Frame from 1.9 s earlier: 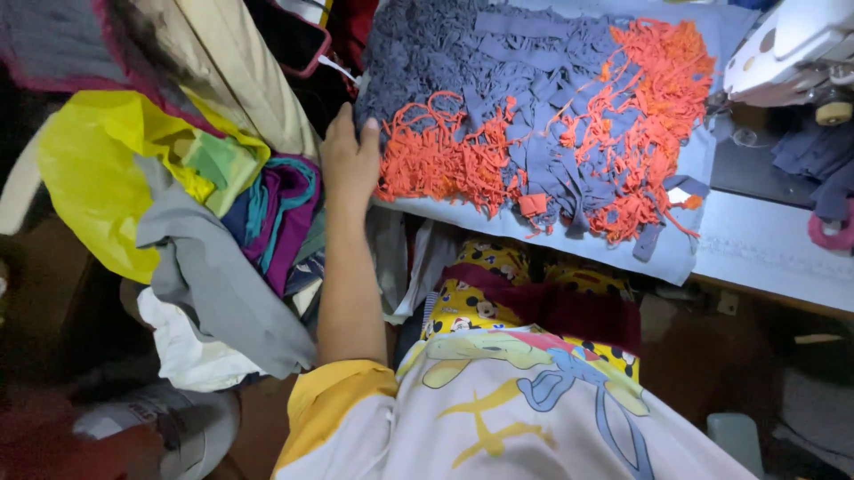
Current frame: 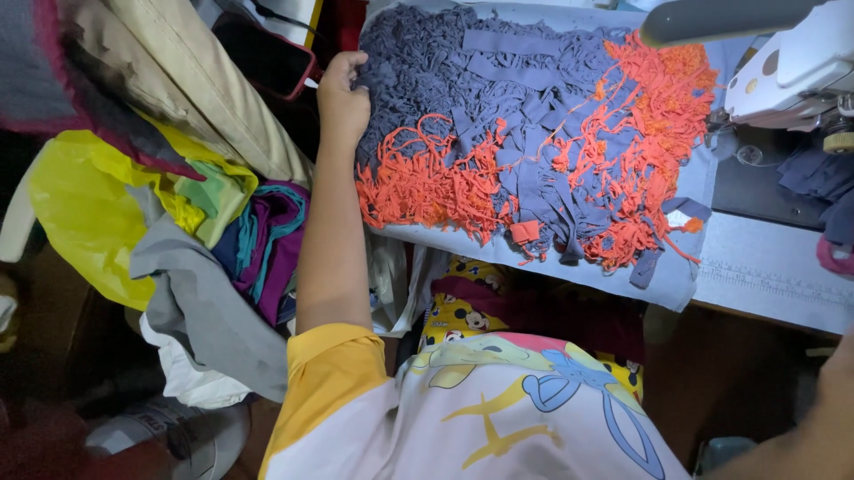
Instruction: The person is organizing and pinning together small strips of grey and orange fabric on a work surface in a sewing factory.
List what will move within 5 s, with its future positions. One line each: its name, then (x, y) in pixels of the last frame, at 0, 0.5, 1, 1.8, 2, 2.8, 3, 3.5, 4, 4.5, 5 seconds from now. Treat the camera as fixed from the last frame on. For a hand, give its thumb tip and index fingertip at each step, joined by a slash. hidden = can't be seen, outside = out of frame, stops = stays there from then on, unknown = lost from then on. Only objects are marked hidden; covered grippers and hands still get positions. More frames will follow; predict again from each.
fabric mat covered with grey and orange scraps: (534, 140) (530, 148) (510, 153) (519, 157) stops
bunch of grey fabric strips: hidden hidden hidden hidden hidden outside outside (838, 234) (785, 243) (653, 213) (625, 208)
left hand: (360, 90)/(367, 55) (375, 91)/(375, 51) (409, 99)/(388, 61) (602, 123)/(602, 80) (619, 117)/(611, 74) (651, 162)/(643, 109) (658, 288)/(654, 196) (675, 254)/(682, 226) (649, 227)/(653, 225) (680, 213)/(690, 209) (643, 196)/(640, 196)

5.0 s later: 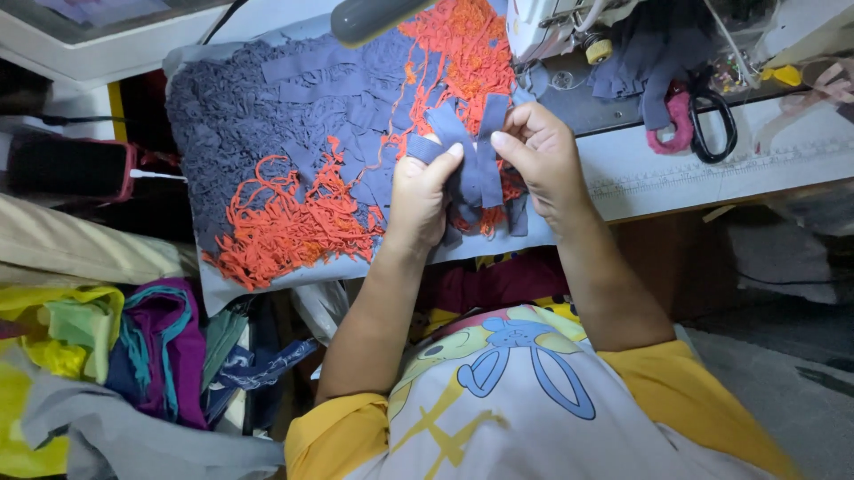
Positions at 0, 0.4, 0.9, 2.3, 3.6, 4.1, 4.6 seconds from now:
bunch of grey fabric strips: (460, 157) (410, 166) (418, 164) (446, 154) (405, 160) (431, 148) (436, 144)
grey fabric strip: (491, 149) (529, 146) (511, 157) hidden (501, 148) stops
grey fabric strip: hidden hidden hidden (444, 114) (477, 174) (477, 175) (486, 174)
left hand: (466, 141)/(463, 142) (388, 139)/(388, 126) (410, 138)/(405, 134) (456, 141)/(458, 110) (379, 128)/(377, 137) (412, 114)/(412, 96) (421, 117)/(419, 89)
right hand: (494, 130)/(500, 129) (533, 140)/(541, 134) (522, 146)/(520, 128) (450, 135)/(455, 114) (505, 156)/(494, 134) (503, 184)/(495, 143) (500, 176)/(494, 136)

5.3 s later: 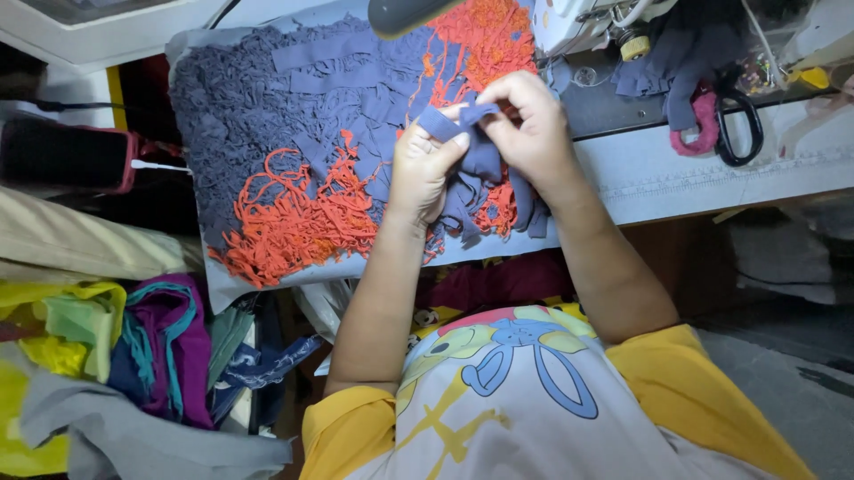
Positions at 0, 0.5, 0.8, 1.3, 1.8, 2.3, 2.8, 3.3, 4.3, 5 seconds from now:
bunch of grey fabric strips: (470, 153) (428, 165) (427, 166) (431, 166) (427, 170) (428, 172) (428, 169) (441, 146) (445, 76) (452, 54)
grey fabric strip: (483, 133) (510, 203) (495, 180) stops
left hand: (469, 136)/(464, 106) (410, 126)/(408, 100) (413, 122)/(413, 98) (416, 121)/(415, 97) (412, 122)/(412, 99) (412, 122)/(414, 98) (413, 121)/(413, 100) (420, 115)/(422, 82) (432, 50)/(438, 25) (431, 37)/(430, 36)
right hand: (479, 107)/(480, 110) (519, 183)/(501, 160) (508, 145)/(505, 112) (465, 203)/(469, 147) (583, 146)/(584, 145) (561, 163)/(562, 160) (558, 144)/(546, 131) (490, 165)/(496, 120) (450, 97)/(450, 77) (470, 45)/(451, 21)

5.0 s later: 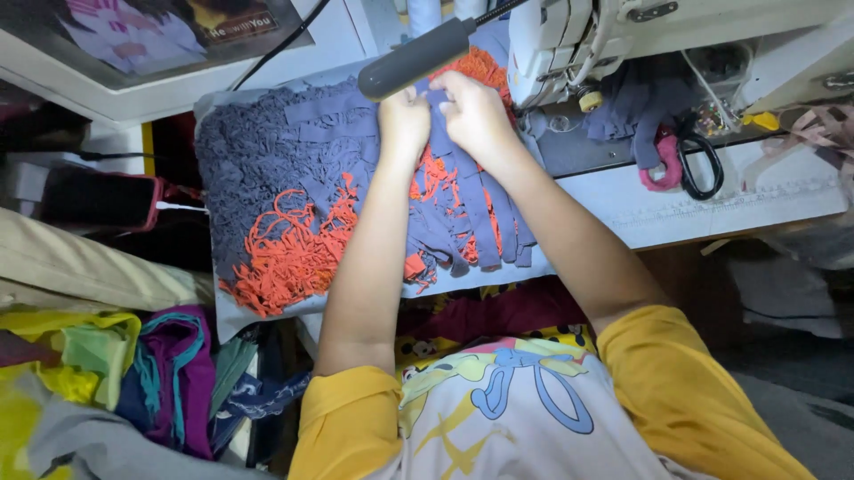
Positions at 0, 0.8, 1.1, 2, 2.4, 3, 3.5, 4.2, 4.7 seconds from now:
short grey fabric strip: hidden hidden hidden hidden hidden hidden hidden (617, 97) (539, 181)
left hand: (417, 99)/(416, 98) (482, 112)/(458, 71) (478, 112)/(455, 75) (479, 91)/(465, 61) (469, 110)/(461, 89) (486, 92)/(477, 54) (493, 94)/(482, 56) (453, 87)/(450, 69) (476, 155)/(487, 147)
right hand: (450, 107)/(432, 87) (606, 127)/(623, 110) (615, 94)/(628, 85) (608, 109)/(626, 89) (555, 116)/(564, 123) (508, 104)/(520, 108) (516, 118)/(517, 116) (617, 108)/(627, 106) (564, 182)/(558, 160)

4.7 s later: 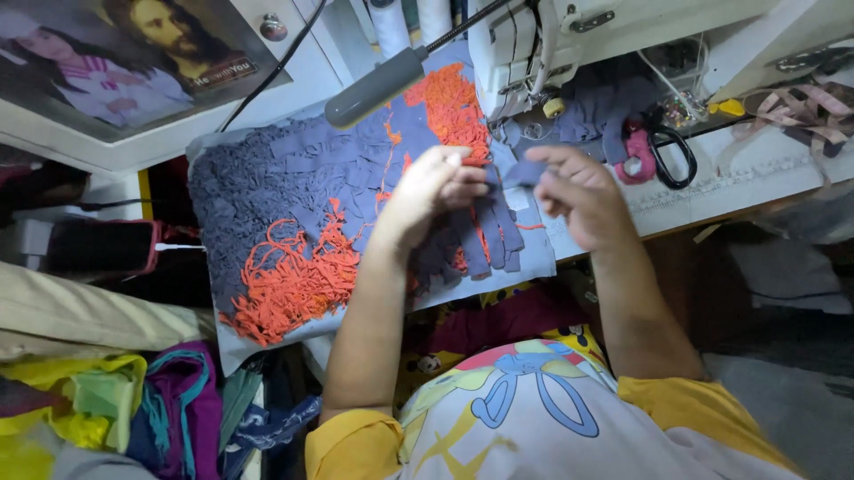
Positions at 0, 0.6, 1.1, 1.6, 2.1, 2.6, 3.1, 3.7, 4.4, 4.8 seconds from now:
short grey fabric strip: (520, 175) (490, 180) (441, 71) (449, 73) (454, 84) hidden hidden hidden hidden hidden
small bunch of long grey strips: hidden hidden hidden hidden hidden (587, 102) (539, 179) (494, 156) (467, 129) (461, 138)
left hand: (458, 157)/(469, 149) (476, 191)/(483, 165) (421, 87)/(437, 74) (440, 84)/(438, 53) (448, 100)/(433, 61) (464, 107)/(462, 94) (457, 107)/(455, 99) (471, 116)/(465, 109) (455, 118)/(453, 94) (459, 116)/(461, 114)
right hand: (544, 173)/(536, 153) (503, 179)/(502, 157) (509, 167)/(502, 157) (510, 164)/(504, 159) (570, 122)/(581, 104) (595, 102)/(591, 88) (555, 190)/(548, 177) (513, 198)/(501, 178) (480, 174)/(474, 145) (475, 178)/(468, 144)

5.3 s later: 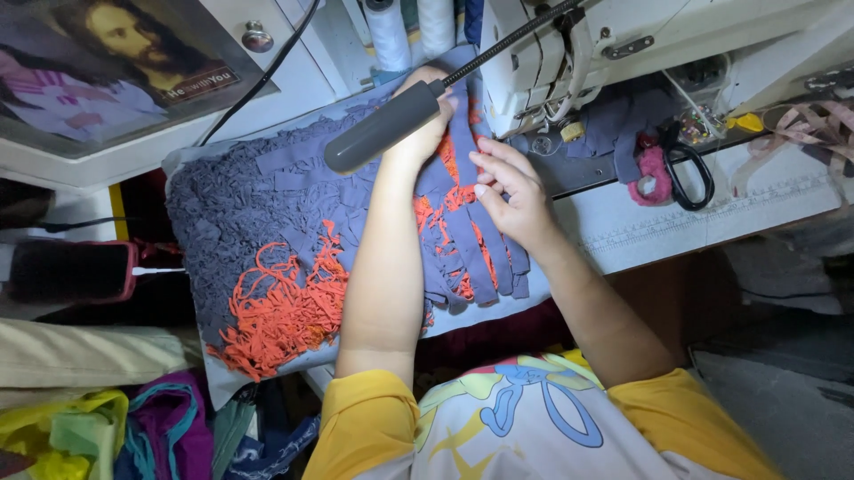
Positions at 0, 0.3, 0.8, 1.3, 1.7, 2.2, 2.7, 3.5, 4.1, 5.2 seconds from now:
small bunch of long grey strips: (462, 136) (461, 137) (452, 132) (458, 131) (457, 128) (443, 127) (452, 126) hidden hidden (446, 131)
left hand: (451, 97)/(449, 90) (448, 96)/(450, 82) (447, 88)/(443, 93) (442, 94)/(447, 79) (439, 92)/(446, 88) (424, 92)/(430, 80) (436, 98)/(437, 93) (479, 107)/(479, 96) (473, 107)/(474, 85) (453, 81)/(438, 51)
right hand: (478, 184)/(473, 156) (483, 182)/(474, 165) (464, 196)/(459, 173) (464, 196)/(467, 160) (460, 196)/(460, 164) (454, 205)/(456, 162) (451, 197)/(466, 158) (470, 189)/(481, 165) (472, 191)/(479, 166) (477, 185)/(493, 154)

